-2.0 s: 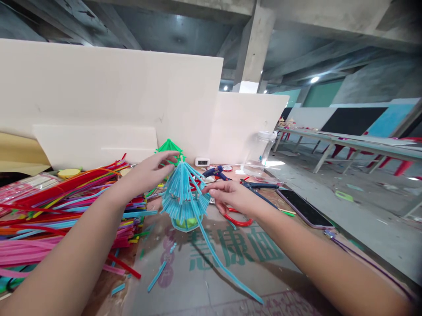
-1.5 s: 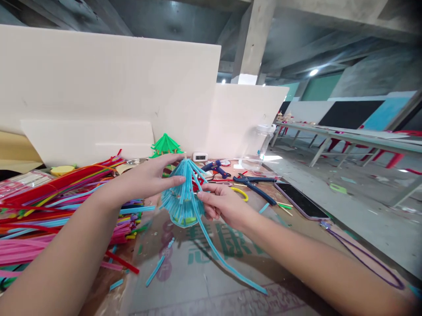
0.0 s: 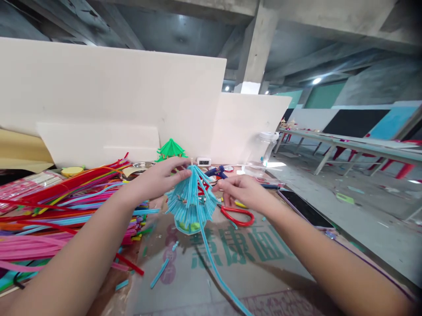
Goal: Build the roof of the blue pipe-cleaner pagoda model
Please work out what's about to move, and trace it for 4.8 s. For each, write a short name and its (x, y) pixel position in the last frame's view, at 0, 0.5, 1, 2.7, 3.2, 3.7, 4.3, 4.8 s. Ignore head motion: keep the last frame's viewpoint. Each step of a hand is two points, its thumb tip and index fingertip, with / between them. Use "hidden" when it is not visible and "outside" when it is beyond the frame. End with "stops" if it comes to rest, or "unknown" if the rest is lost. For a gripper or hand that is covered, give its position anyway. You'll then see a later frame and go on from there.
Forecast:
blue pipe-cleaner pagoda: (191, 200) (185, 194) (175, 192) (184, 194) (180, 191) (181, 195) (182, 194) (185, 195)
long blue pipe cleaner: (214, 266) (212, 257) (214, 242) (208, 250) (207, 250) (208, 255) (209, 254) (210, 264)
red and yellow scissors: (234, 212) (234, 212) (234, 212) (232, 210) (221, 201) (230, 183) (254, 198) hidden
left hand: (194, 172)/(195, 164) (187, 156)/(186, 160) (181, 153)/(179, 158) (185, 158)/(184, 161) (182, 155)/(181, 158) (185, 159)/(183, 163) (184, 159)/(182, 163) (188, 160)/(186, 163)
right hand: (215, 185)/(214, 194) (224, 178)/(228, 183) (224, 183)/(229, 183) (240, 212)/(223, 203) (226, 206)/(211, 195) (226, 191)/(219, 185) (254, 210)/(241, 202) unknown

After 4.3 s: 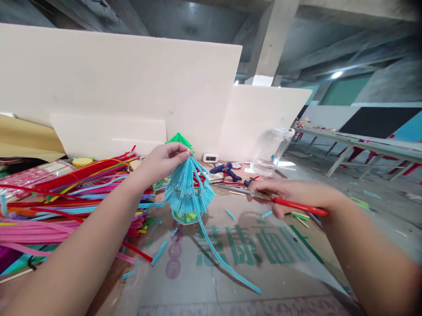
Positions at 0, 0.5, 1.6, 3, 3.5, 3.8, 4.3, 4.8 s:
long blue pipe cleaner: (218, 255) (217, 265) (213, 276) (208, 278) (207, 280) (205, 280) (257, 252) (257, 252)
red and yellow scissors: (267, 198) hidden (237, 209) (237, 209) (236, 208) (236, 208) (236, 208) (251, 210)
left hand: (193, 153)/(190, 158) (197, 155)/(195, 158) (205, 158)/(204, 161) (203, 157)/(202, 160) (203, 158)/(202, 160) (202, 158)/(202, 160) (201, 157)/(201, 159) (192, 151)/(190, 155)

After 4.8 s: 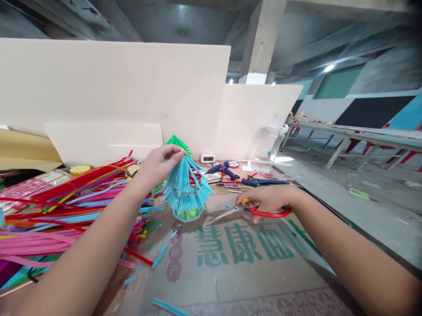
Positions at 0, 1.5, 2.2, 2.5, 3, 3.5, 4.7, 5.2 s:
dark blue glue gun: (221, 169) (221, 169) (221, 169) (221, 169) (223, 167) (228, 156) (246, 158) (226, 172)
left hand: (187, 153)/(185, 157) (187, 153)/(186, 157) (189, 155)/(188, 158) (195, 163)/(190, 159) (194, 158)/(192, 159) (193, 155)/(191, 159) (187, 152)/(185, 157) (192, 156)/(191, 161)

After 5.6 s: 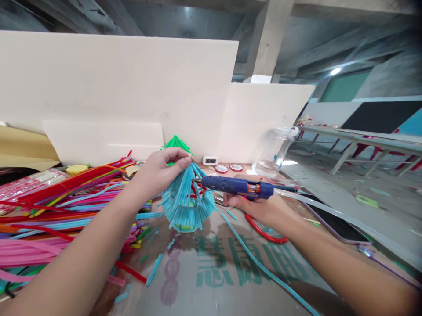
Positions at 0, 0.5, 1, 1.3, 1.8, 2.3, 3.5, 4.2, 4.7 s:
right hand: (225, 198)/(230, 201) (226, 196)/(230, 199) (228, 197)/(230, 198) (227, 196)/(230, 197) (224, 195)/(214, 178) (224, 199)/(217, 186) (224, 214)/(232, 207) (224, 213)/(233, 204) (224, 211)/(228, 194)

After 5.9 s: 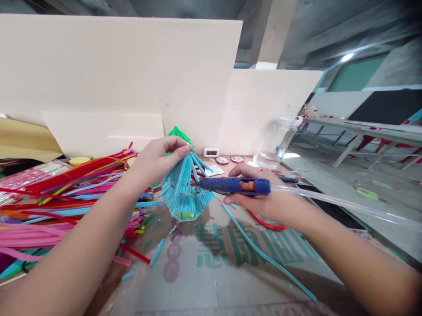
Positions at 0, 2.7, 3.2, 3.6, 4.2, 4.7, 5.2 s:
blue pipe-cleaner pagoda: (187, 187) (177, 191) (176, 184) (185, 186) (185, 188) (184, 189) (182, 190)
long blue pipe cleaner: (260, 253) (260, 253) (260, 253) (269, 255) (225, 206) (214, 229) (213, 230)
dark blue glue gun: (235, 187) hidden (224, 162) stops
left hand: (192, 148)/(190, 153) (183, 144)/(187, 143) (173, 137)/(174, 138) (183, 142)/(185, 143) (187, 145)/(191, 146) (195, 149)/(194, 154) (196, 150)/(197, 154)

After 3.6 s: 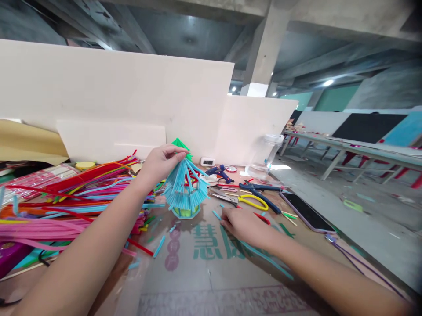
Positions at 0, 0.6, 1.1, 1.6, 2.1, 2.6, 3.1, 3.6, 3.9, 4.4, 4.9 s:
long blue pipe cleaner: (253, 249) (217, 201) (209, 222) (208, 223) (205, 224) (204, 224) (204, 223) (201, 223) stops
left hand: (186, 154)/(188, 155) (190, 157)/(192, 157) (196, 160)/(195, 163) (197, 161)/(197, 163) (197, 161)/(196, 164) (196, 161)/(195, 164) (195, 161)/(194, 163) (194, 160)/(193, 163) stops
right hand: (224, 223)/(229, 226) (203, 180)/(208, 186) (202, 199)/(204, 204) (202, 200)/(204, 204) (199, 199)/(202, 203) (198, 198)/(200, 202) (197, 197)/(197, 200) (195, 196)/(202, 205) (192, 203)/(198, 214) (190, 206)/(194, 215) (191, 202)/(195, 212)

